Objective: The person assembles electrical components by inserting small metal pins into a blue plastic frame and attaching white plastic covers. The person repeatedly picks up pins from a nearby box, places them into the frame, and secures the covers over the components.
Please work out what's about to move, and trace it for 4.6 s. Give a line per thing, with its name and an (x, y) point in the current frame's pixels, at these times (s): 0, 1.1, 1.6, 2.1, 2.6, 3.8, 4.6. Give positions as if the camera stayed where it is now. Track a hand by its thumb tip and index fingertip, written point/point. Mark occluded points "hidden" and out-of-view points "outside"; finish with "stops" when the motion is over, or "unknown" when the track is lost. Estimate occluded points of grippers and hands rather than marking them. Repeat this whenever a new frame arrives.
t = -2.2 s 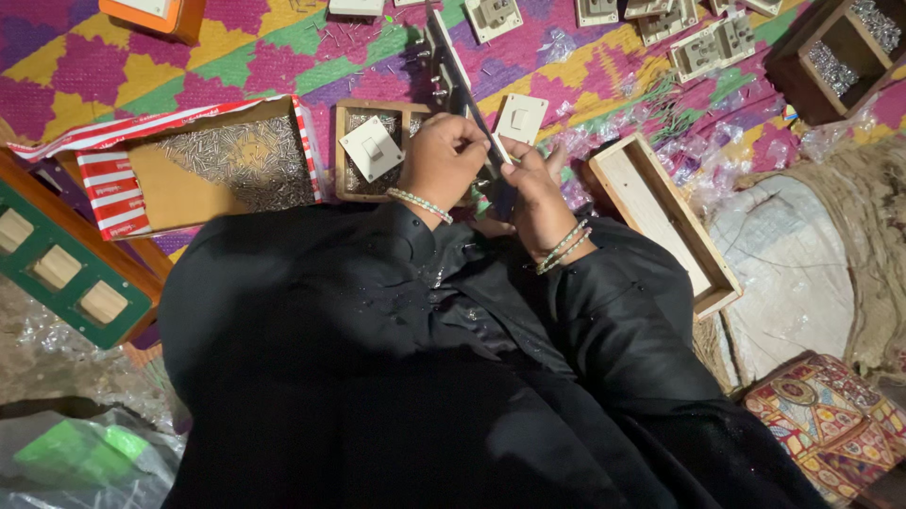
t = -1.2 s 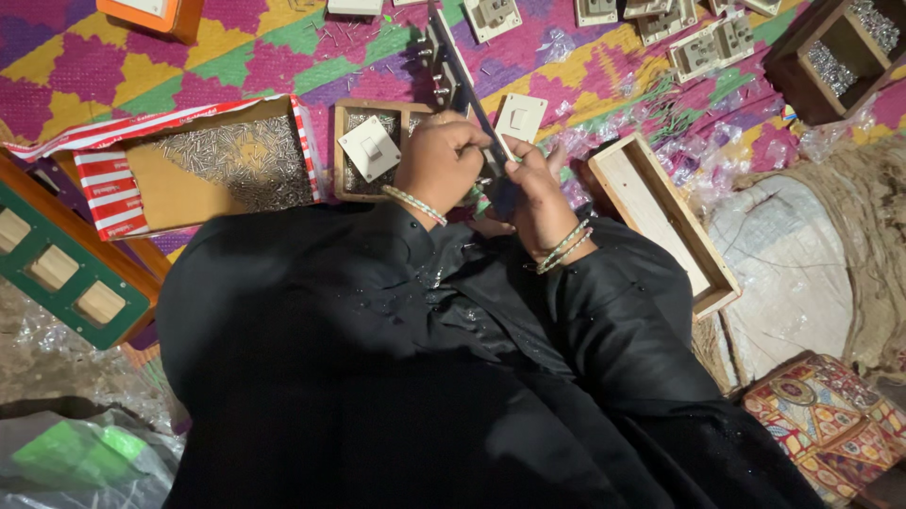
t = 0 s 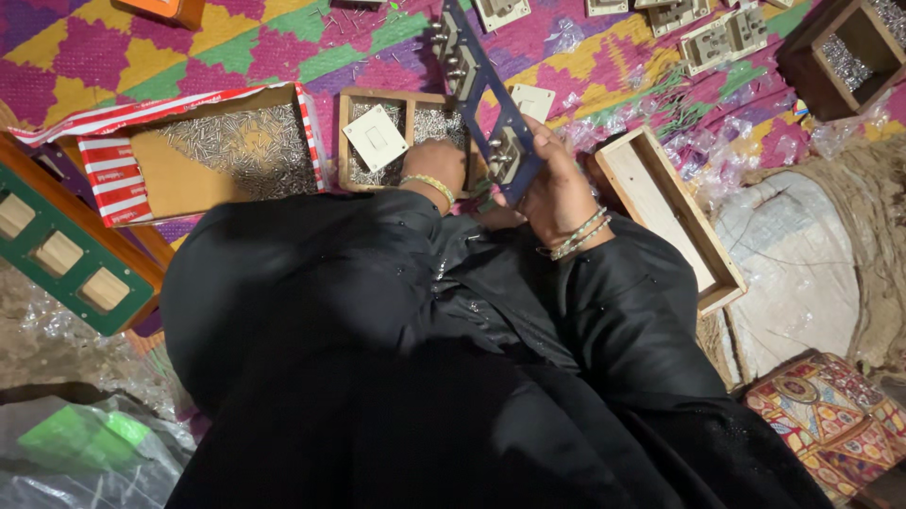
blue plastic switch frame with white switches: (484, 96) (495, 99) (498, 99) (501, 86) (496, 78) (498, 80) (501, 64)
left hand: (455, 164)/(449, 163) (491, 150)/(488, 149) (492, 152)/(491, 150) (492, 146)/(493, 139) (492, 142)/(490, 133) (489, 138)/(497, 131) (492, 131)/(492, 125)
right hand: (542, 135)/(516, 117) (580, 120)/(517, 127) (582, 121)/(519, 125) (590, 122)/(527, 117) (595, 123)/(532, 111) (597, 125)/(531, 111) (591, 123)/(538, 103)

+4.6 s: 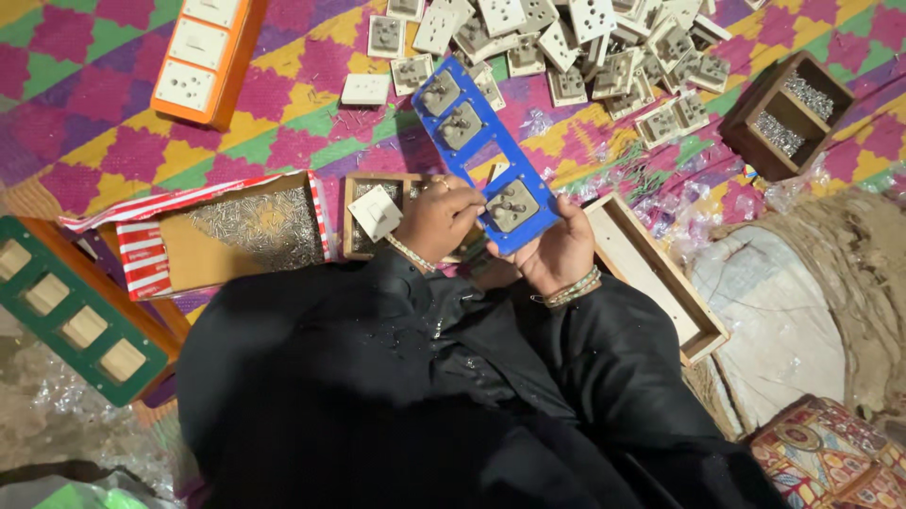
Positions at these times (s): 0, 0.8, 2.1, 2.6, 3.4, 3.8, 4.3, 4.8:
blue plastic switch frame with white switches: (484, 153) (487, 153) (481, 164) (482, 166) (480, 169) (481, 170) (478, 177) (474, 187)
left hand: (481, 207)/(480, 202) (478, 204)/(485, 197) (474, 213)/(480, 207) (475, 218)/(481, 206) (475, 214)/(472, 204) (475, 216)/(470, 207) (447, 211)/(450, 205) (448, 233)/(446, 237)
right hand: (565, 196)/(518, 182) (565, 193)/(514, 179) (561, 203)/(507, 192) (563, 201)/(509, 192) (562, 203)/(509, 191) (560, 205)/(506, 193) (552, 204)/(502, 198) (535, 209)/(508, 195)

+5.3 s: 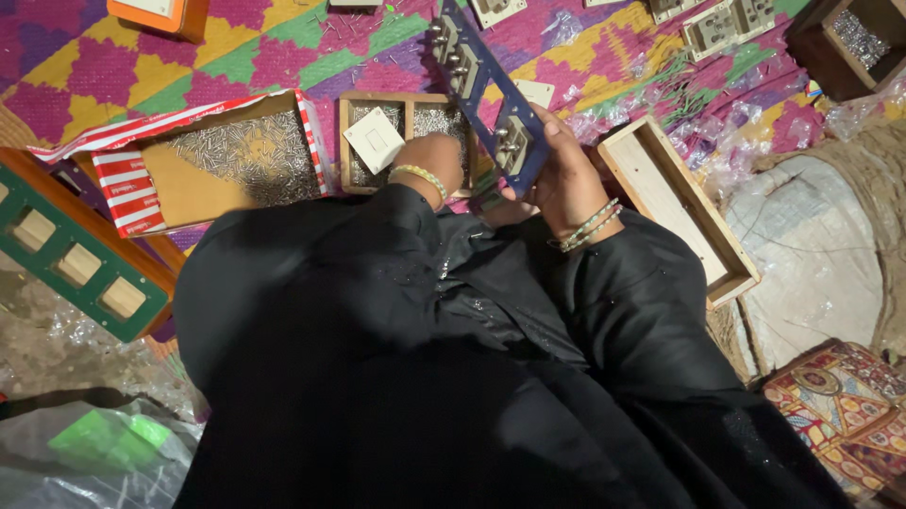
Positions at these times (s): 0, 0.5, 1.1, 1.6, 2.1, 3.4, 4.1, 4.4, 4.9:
blue plastic switch frame with white switches: (487, 96) (492, 95) (500, 83) (497, 80) stops
left hand: (449, 162)/(448, 160) (480, 166)/(473, 165) (508, 156)/(500, 153) (511, 151)/(508, 147) (513, 147)/(507, 141) (511, 152)/(505, 146) (510, 151)/(504, 147) (511, 152)/(505, 146) (501, 147)/(500, 142)
right hand: (555, 122)/(526, 105) (570, 113)/(535, 103) (541, 139)/(538, 104) (538, 138)/(541, 107) (531, 152)/(539, 108) (528, 156)/(536, 111) (526, 156)/(535, 112) (523, 158)/(534, 113) (508, 168)/(530, 114)

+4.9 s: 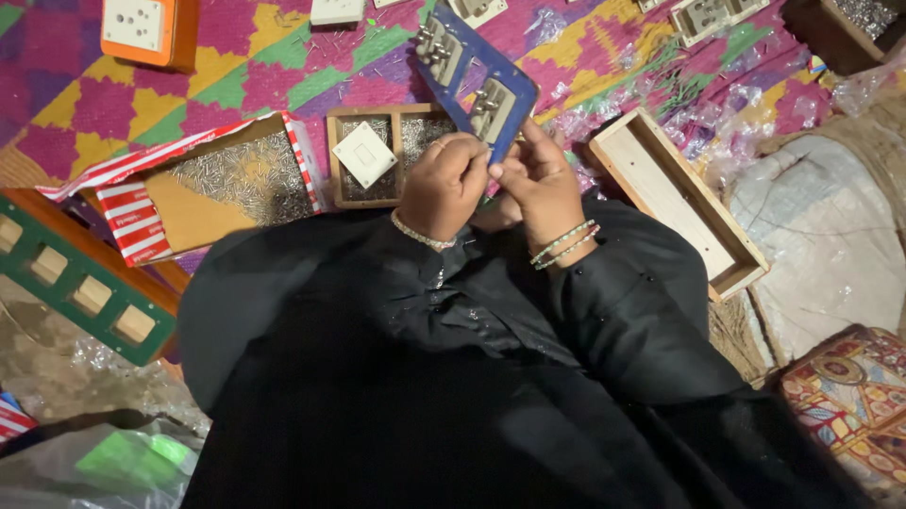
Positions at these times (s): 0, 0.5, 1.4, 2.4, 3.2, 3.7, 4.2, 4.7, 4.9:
left hand: (483, 152)/(480, 147) (481, 157)/(477, 155) (485, 165)/(486, 156) (477, 158)/(471, 140) (476, 157)/(473, 142) (487, 159)/(477, 141) (412, 153)/(410, 149) (440, 172)/(450, 169) (445, 162)/(442, 154)
right hand: (494, 171)/(513, 115) (489, 174)/(508, 115) (491, 170)/(510, 118) (490, 167)/(507, 117) (495, 169)/(508, 123) (494, 168)/(509, 119) (518, 161)/(530, 114) stops

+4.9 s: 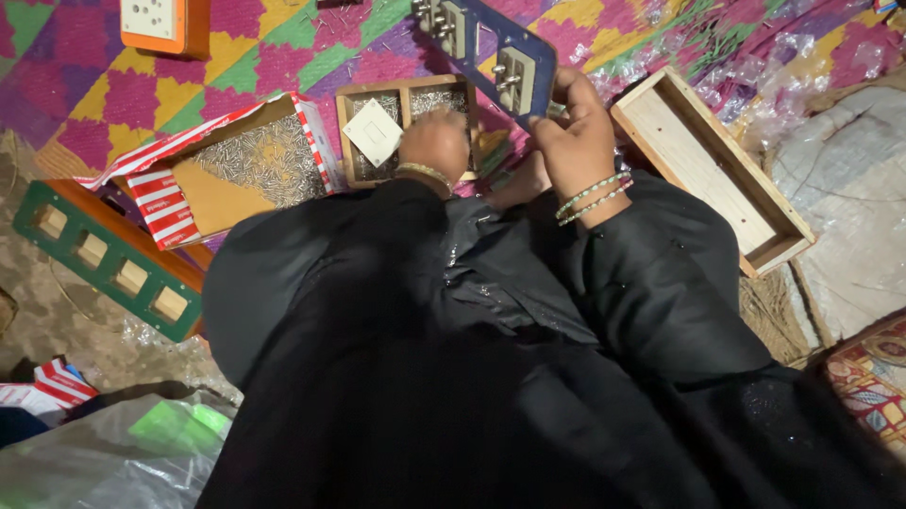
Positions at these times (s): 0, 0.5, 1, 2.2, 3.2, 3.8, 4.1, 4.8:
blue plastic switch frame with white switches: (486, 49) (511, 77) (513, 49) (464, 39) (458, 93) (467, 81) (458, 84) (453, 87)
left hand: (460, 132)/(457, 125) (493, 222)/(494, 215) (493, 199)/(490, 199) (380, 127)/(382, 135) (448, 123)/(442, 122) (467, 137)/(462, 119) (458, 147)/(438, 126) (439, 123)/(442, 129)
right hand: (533, 119)/(540, 74) (541, 116)/(552, 75) (553, 104)/(565, 59) (526, 100)/(517, 70) (504, 155)/(495, 137) (504, 133)/(499, 112) (504, 139)/(499, 119) (499, 160)/(482, 136)

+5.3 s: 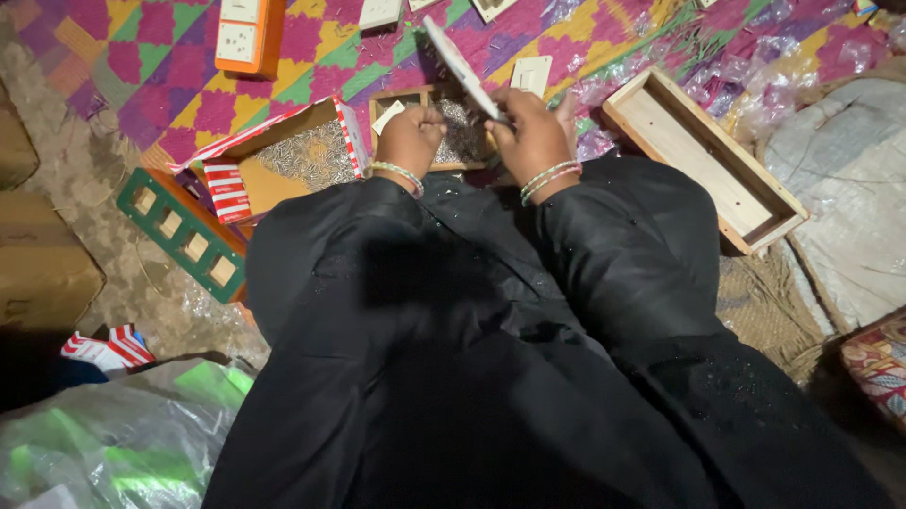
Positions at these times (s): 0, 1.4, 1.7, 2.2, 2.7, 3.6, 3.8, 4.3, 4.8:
blue plastic switch frame with white switches: (460, 71) (484, 56) (482, 54) (481, 56) (484, 51) (488, 49) (489, 49) (488, 53) (473, 66)
left hand: (439, 127)/(441, 123) (495, 89)/(492, 83) (494, 90)/(494, 84) (493, 89)/(493, 84) (495, 90)/(494, 83) (482, 100)/(498, 86) (486, 101)/(503, 91) (485, 101)/(502, 82) (472, 83)/(459, 89)
right hand: (490, 127)/(495, 101) (504, 111)/(517, 89) (501, 113)/(514, 92) (500, 115)/(514, 94) (499, 114)/(515, 94) (503, 112)/(519, 90) (503, 113)/(519, 90) (504, 115)/(519, 94) (489, 125)/(499, 102)

